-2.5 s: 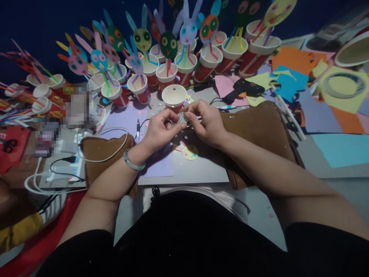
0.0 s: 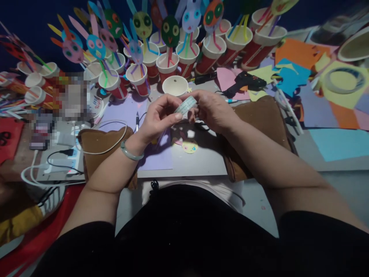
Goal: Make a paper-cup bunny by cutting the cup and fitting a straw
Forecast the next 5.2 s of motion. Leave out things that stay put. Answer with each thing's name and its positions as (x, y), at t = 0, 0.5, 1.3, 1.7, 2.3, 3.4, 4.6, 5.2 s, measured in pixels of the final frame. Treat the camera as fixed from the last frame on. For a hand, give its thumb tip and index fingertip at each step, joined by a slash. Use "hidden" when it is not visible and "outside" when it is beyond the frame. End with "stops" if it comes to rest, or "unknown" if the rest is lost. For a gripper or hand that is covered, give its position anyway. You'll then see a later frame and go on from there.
small roll of clear tape: (186, 106) (183, 101) (183, 103) (181, 105) (222, 73) (204, 82) stops
red and white paper cup: (175, 88) (175, 88) (175, 88) (175, 88) (175, 88) (175, 88) (173, 92) (176, 96)
purple straws: hidden hidden hidden hidden hidden (184, 121) (210, 85) (223, 76)
left hand: (186, 115)/(177, 109) (187, 112)/(177, 107) (187, 113)/(176, 110) (187, 113)/(175, 111) (175, 121)/(165, 121) (194, 125)/(181, 125) (176, 101)/(161, 84) (181, 106)/(174, 80)
right hand: (198, 93)/(183, 102) (193, 93)/(194, 96) (186, 106)/(194, 100) (188, 112)/(181, 108) (223, 70)/(229, 69) (183, 103)/(194, 112) (206, 75)/(211, 80) (216, 69)/(222, 72)

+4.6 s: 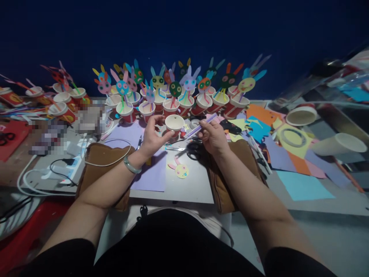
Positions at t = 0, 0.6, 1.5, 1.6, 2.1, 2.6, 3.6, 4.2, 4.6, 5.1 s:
red and white paper cup: (174, 126) (175, 129) (174, 136) (175, 137) (178, 136) (182, 142) (181, 149) (181, 149) (179, 147) (178, 146)
purple straws: (201, 126) (209, 122) (204, 126) (204, 126) (205, 127) (203, 127) (203, 130) (203, 134) (201, 140) (194, 146)
left hand: (175, 133)/(165, 118) (178, 136)/(175, 116) (181, 147)/(178, 124) (178, 149)/(179, 124) (181, 147)/(177, 125) (185, 155)/(186, 131) (183, 139)/(180, 142) (178, 137)/(177, 130) (174, 162)/(181, 133) (179, 158)/(182, 143)
right hand: (198, 120)/(201, 123) (205, 118)/(209, 119) (201, 122)/(201, 123) (200, 122)/(201, 123) (199, 125)/(202, 125) (197, 125)/(197, 126) (189, 132)/(194, 130) (185, 137)/(189, 135) (189, 143)/(189, 144) (185, 148)/(183, 149)

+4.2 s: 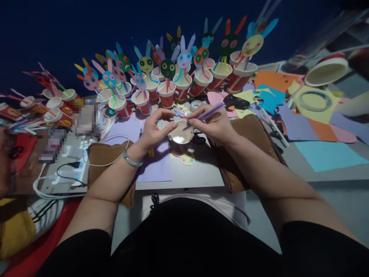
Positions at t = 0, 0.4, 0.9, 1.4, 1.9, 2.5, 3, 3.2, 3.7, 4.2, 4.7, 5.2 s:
red and white paper cup: (182, 135) (180, 134) (179, 134) (181, 130) (184, 130) (177, 138) (184, 132) (185, 129) (185, 127) (181, 120) stops
purple straws: (203, 115) (202, 123) (195, 130) (193, 127) (191, 119) (185, 120) (174, 125) (173, 126) (171, 120) (164, 114) (170, 120) (168, 120)
left hand: (177, 124)/(174, 116) (178, 150)/(180, 119) (181, 146)/(183, 129) (175, 134)/(178, 118) (174, 130)/(179, 113) (180, 131)/(179, 126) (182, 134)/(182, 125) (180, 134)/(182, 130) (177, 125)/(179, 122) (175, 122)/(176, 119) (179, 131)/(177, 129) (176, 132)/(175, 129)
right hand: (184, 122)/(188, 119) (189, 128)/(189, 129) (186, 134)/(184, 136) (182, 130)/(181, 131) (185, 127)/(182, 125) (181, 128)/(182, 123) (179, 129)/(179, 128) (178, 129)/(179, 130) (176, 133)/(178, 120) (179, 135)/(174, 110) (177, 139)/(176, 110) (176, 141)/(176, 113)

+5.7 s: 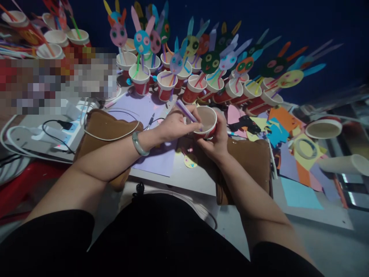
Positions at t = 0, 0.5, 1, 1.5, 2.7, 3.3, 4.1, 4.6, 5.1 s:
red and white paper cup: (205, 122) (207, 123) (206, 123) (205, 124) (202, 122) (213, 117) (208, 118) (200, 121) (196, 122)
purple straws: (189, 113) (186, 116) (184, 114) (183, 115) (203, 112) (225, 100) (201, 104) (195, 111) (194, 112)
left hand: (199, 126)/(195, 123) (210, 120)/(197, 120) (206, 115)/(194, 118) (206, 117)/(193, 119) (203, 117)/(199, 116) (205, 116)/(194, 117) (202, 114)/(200, 108) (202, 119)/(194, 120) (199, 120)/(189, 121)
right hand: (191, 138)/(209, 111) (191, 139)/(209, 113) (190, 138)/(206, 115) (191, 140)/(205, 117) (195, 132)/(200, 112) (207, 126)/(213, 111) (202, 128)/(209, 112) (190, 134)/(200, 115) (212, 121)/(205, 123)

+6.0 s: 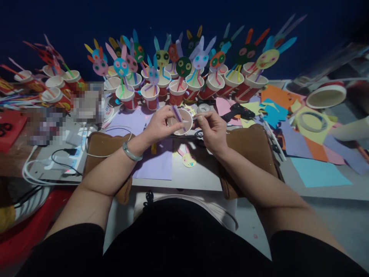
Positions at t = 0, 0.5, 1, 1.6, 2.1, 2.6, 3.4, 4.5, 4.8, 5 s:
red and white paper cup: (182, 122) (179, 126) (180, 124) (188, 115) (188, 113) (188, 114) (184, 116) (188, 125) stops
purple straws: (178, 117) (179, 121) (182, 113) (195, 100) (190, 107) (190, 108) (197, 118) (191, 125) stops
left hand: (184, 124)/(182, 121) (184, 126)/(184, 123) (186, 121)/(181, 122) (176, 112)/(172, 108) (179, 109)/(171, 112) (178, 106)/(169, 111) (174, 109)/(170, 113) (180, 118)/(175, 119) stops
right hand: (198, 116)/(195, 118) (196, 118)/(194, 121) (192, 121)/(196, 121) (202, 113)/(205, 113) (197, 117)/(200, 116) (197, 121)/(199, 121) (191, 129)/(199, 114) (190, 126)/(191, 126) stops

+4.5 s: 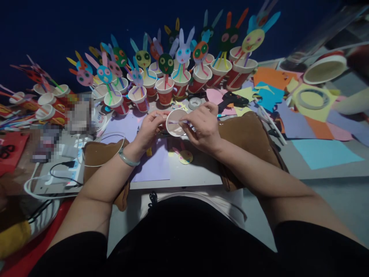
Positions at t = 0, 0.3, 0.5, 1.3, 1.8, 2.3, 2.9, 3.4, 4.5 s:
red and white paper cup: (177, 123) (177, 123) (176, 123) (177, 121) (174, 121) (179, 116) (180, 115) (181, 111) (177, 110)
purple straws: (179, 122) (179, 123) (178, 123) (183, 121) (184, 127) (186, 118) (190, 117) (199, 109) (196, 115)
left hand: (168, 117)/(164, 119) (169, 116)/(165, 118) (169, 116)/(166, 118) (164, 123)/(162, 111) (162, 122)/(166, 112) (166, 120)/(168, 117) (168, 118)/(170, 118) (173, 117)/(175, 113) (162, 114)/(165, 110)
right hand: (178, 124)/(180, 124) (180, 123)/(181, 124) (179, 123)/(181, 124) (181, 122)/(179, 122) (179, 126)/(176, 127) (182, 119)/(182, 121) (184, 118)/(182, 117) (188, 110)/(190, 108) (185, 120)/(185, 115)

